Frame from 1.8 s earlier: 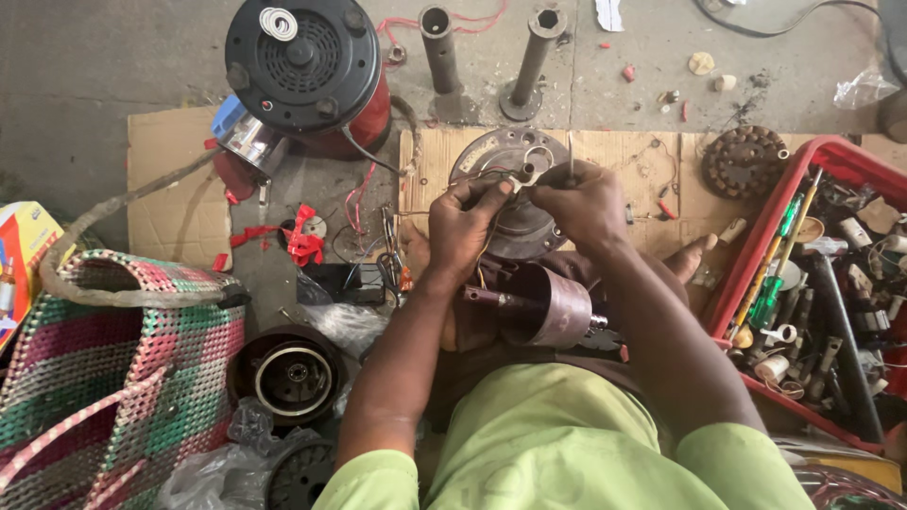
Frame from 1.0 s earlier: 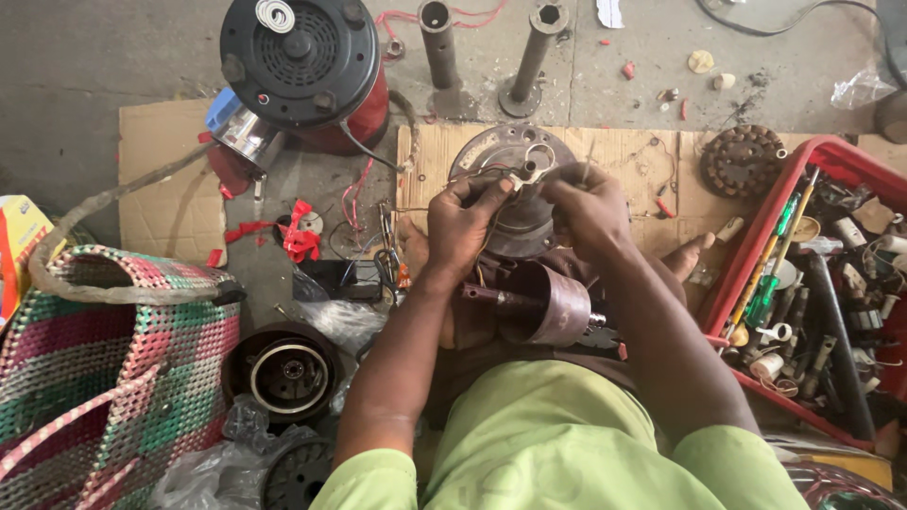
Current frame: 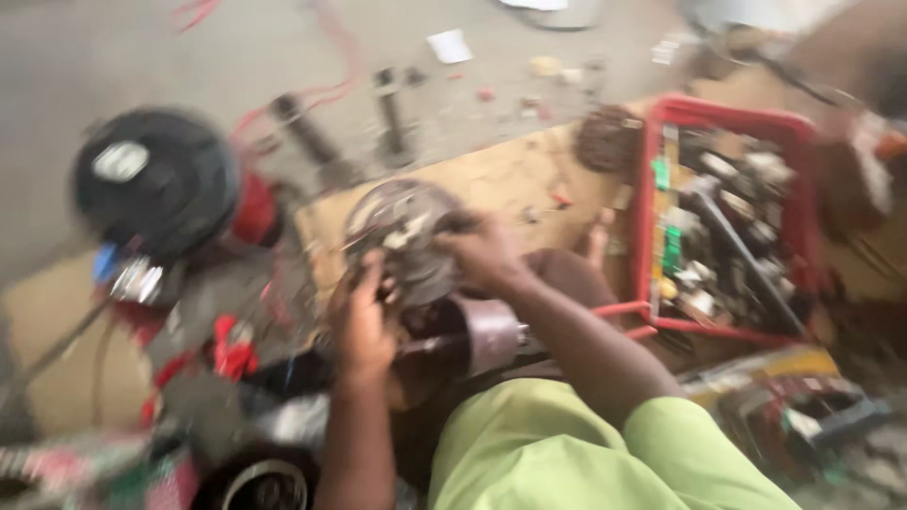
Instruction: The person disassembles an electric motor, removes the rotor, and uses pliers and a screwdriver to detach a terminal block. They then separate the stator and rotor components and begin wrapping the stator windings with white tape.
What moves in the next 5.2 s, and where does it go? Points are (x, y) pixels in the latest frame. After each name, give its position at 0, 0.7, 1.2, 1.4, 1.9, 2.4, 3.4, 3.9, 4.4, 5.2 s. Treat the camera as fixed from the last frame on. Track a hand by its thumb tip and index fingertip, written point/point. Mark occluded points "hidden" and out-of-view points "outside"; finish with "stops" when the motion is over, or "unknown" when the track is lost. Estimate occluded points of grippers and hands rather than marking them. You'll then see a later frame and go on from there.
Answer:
maroon fan canopy with metal rod: (475, 337) (475, 337) (475, 337) (475, 337) (475, 337) (475, 337) (475, 337) (467, 349) (477, 341) (547, 191)
white terminal block with ring holder: (407, 232) (419, 250) (429, 263) (430, 276) (470, 258) (506, 261) (457, 288) (457, 288) (457, 288) (604, 177)
yellow-handled screwdriver: hidden (414, 195) (484, 214) (503, 226) (552, 230) (593, 233) (508, 283) (472, 340) (479, 326) (582, 232)
left hand: (369, 254)/(379, 249) (371, 239)/(374, 244) (415, 257)/(424, 256) (399, 266)/(416, 260) (249, 368)/(252, 361) (251, 390)/(241, 402) (262, 401)/(248, 428) (306, 369)/(298, 351) (306, 300)/(298, 277) (377, 243)/(373, 229)
right hand: (434, 243)/(432, 236) (390, 225)/(393, 198) (460, 248)/(448, 236) (473, 266)/(460, 250) (524, 247)/(518, 225) (567, 262)/(561, 255) (487, 316)/(474, 282) (447, 375)/(482, 320) (461, 358)/(498, 338) (582, 182)/(563, 192)

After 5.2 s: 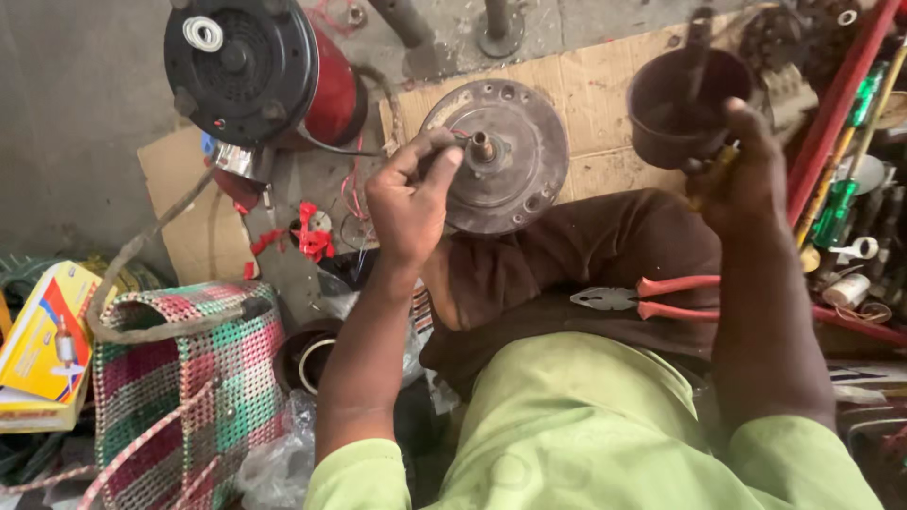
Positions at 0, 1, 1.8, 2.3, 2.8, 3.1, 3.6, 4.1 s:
maroon fan canopy with metal rod: (686, 108) (630, 114) (633, 112) (630, 99) stops
white terminal block with ring holder: (784, 96) (667, 40) (671, 48) (662, 36) stops
yellow-handled screwdriver: (719, 167) (630, 166) (635, 163) (688, 157) (597, 133) (597, 205) (761, 151) (786, 127)
round grey fan motor with shaft and wires: (493, 156) (485, 136) (485, 147) (485, 148) (489, 142) stops
small silver cylindrical capacitor: hidden hidden hidden hidden hidden hidden (697, 161) (670, 158)
left hand: (454, 149)/(452, 132) (469, 141)/(464, 138) (467, 152)/(488, 132) (468, 154)/(464, 132) (501, 135)/(495, 139) (515, 136)/(525, 149) (511, 129)/(522, 128) (501, 183)/(511, 174)
right hand: (743, 97)/(708, 109) (658, 68)/(621, 81) (670, 69)/(630, 82) (690, 107)/(704, 101) (569, 142)/(565, 146) (611, 211)/(606, 228) (773, 124)/(754, 144) (694, 68)/(691, 59)

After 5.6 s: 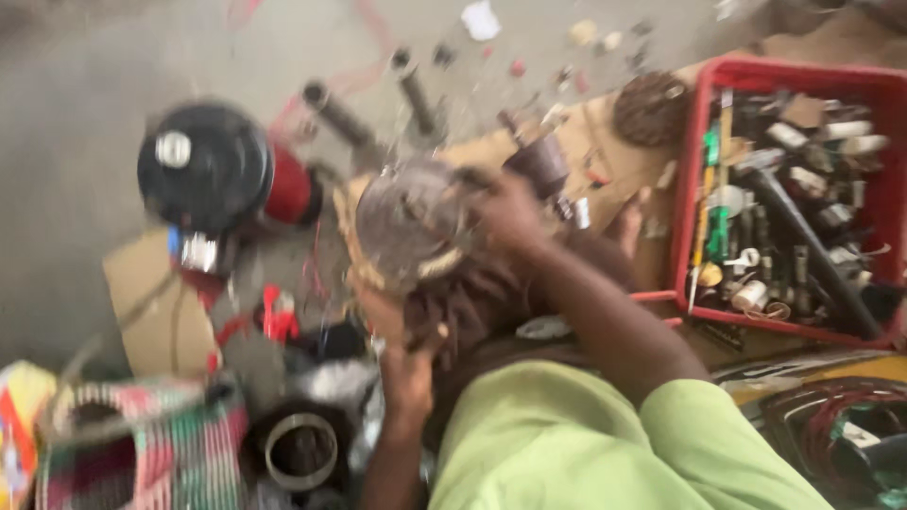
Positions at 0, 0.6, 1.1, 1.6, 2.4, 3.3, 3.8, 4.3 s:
left hand: (442, 332)/(435, 322) (409, 209)/(401, 190) (442, 221)/(433, 219) (431, 222)/(424, 224) (416, 202)/(439, 178) (454, 202)/(460, 185) (425, 179)/(417, 166) (453, 206)/(426, 181)
right hand: (459, 194)/(454, 179) (516, 227)/(506, 196) (492, 258)/(490, 245) (454, 218)/(462, 213) (491, 184)/(490, 168) (463, 194)/(461, 187) (470, 162)/(478, 168) (447, 173)/(445, 160)

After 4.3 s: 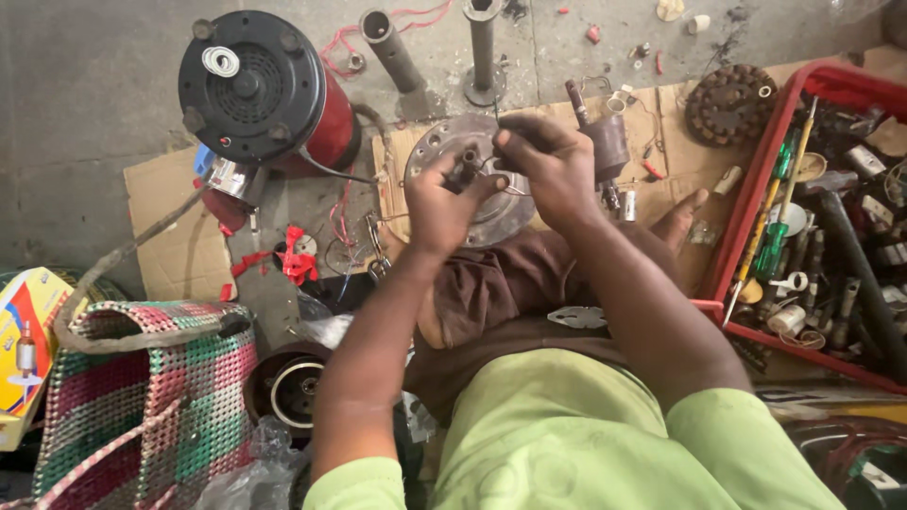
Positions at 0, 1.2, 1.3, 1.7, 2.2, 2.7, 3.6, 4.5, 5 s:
left hand: (504, 176)/(480, 143) (483, 189)/(465, 147) (487, 189)/(467, 148) (484, 191)/(466, 152) (478, 192)/(462, 154) (486, 186)/(467, 148) (477, 181)/(469, 149) (472, 173)/(467, 152) (472, 164)/(467, 150)
right hand: (505, 139)/(504, 125) (501, 185)/(493, 174) (502, 183)/(493, 170) (493, 170)/(489, 153) (497, 168)/(500, 172) (495, 169)/(487, 169) (491, 174)/(488, 166) (488, 170)/(480, 153) (485, 164)/(473, 152)

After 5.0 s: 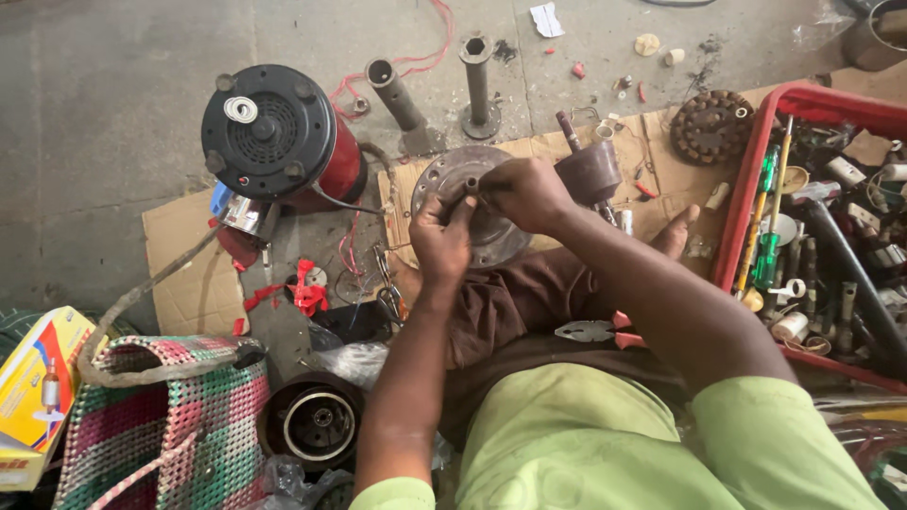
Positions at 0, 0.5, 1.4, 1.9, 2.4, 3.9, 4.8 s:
left hand: (473, 192)/(468, 180) (462, 183)/(464, 171) (459, 180)/(462, 166) (456, 187)/(459, 176) (487, 184)/(493, 167) (453, 203)/(448, 191) (466, 215)/(456, 197)
right hand: (485, 192)/(473, 181) (490, 192)/(493, 188) (532, 193)/(521, 188) (477, 172)/(477, 165) (485, 179)/(486, 163) (466, 216)/(462, 203) (480, 186)/(481, 173)

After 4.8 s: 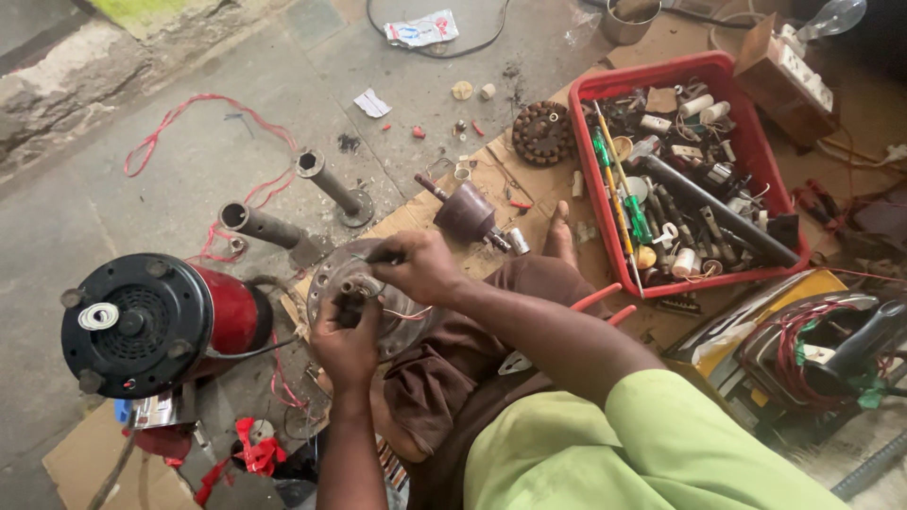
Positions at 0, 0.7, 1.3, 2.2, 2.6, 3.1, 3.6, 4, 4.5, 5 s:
left hand: (374, 299)/(358, 287) (399, 291)/(377, 266) (395, 290)/(376, 264) (393, 291)/(376, 266) (390, 291)/(374, 266) (377, 282)/(358, 261) (329, 255)/(332, 255) (307, 267)/(309, 266) (283, 272)/(285, 257) (379, 291)/(378, 291)
right hand: (372, 269)/(368, 257) (410, 280)/(409, 268) (398, 274)/(387, 264) (395, 275)/(385, 270) (389, 270)/(381, 269) (378, 265)/(375, 251) (381, 290)/(379, 278) (354, 292)/(356, 284) (365, 306)/(367, 290) (432, 308)/(436, 302)

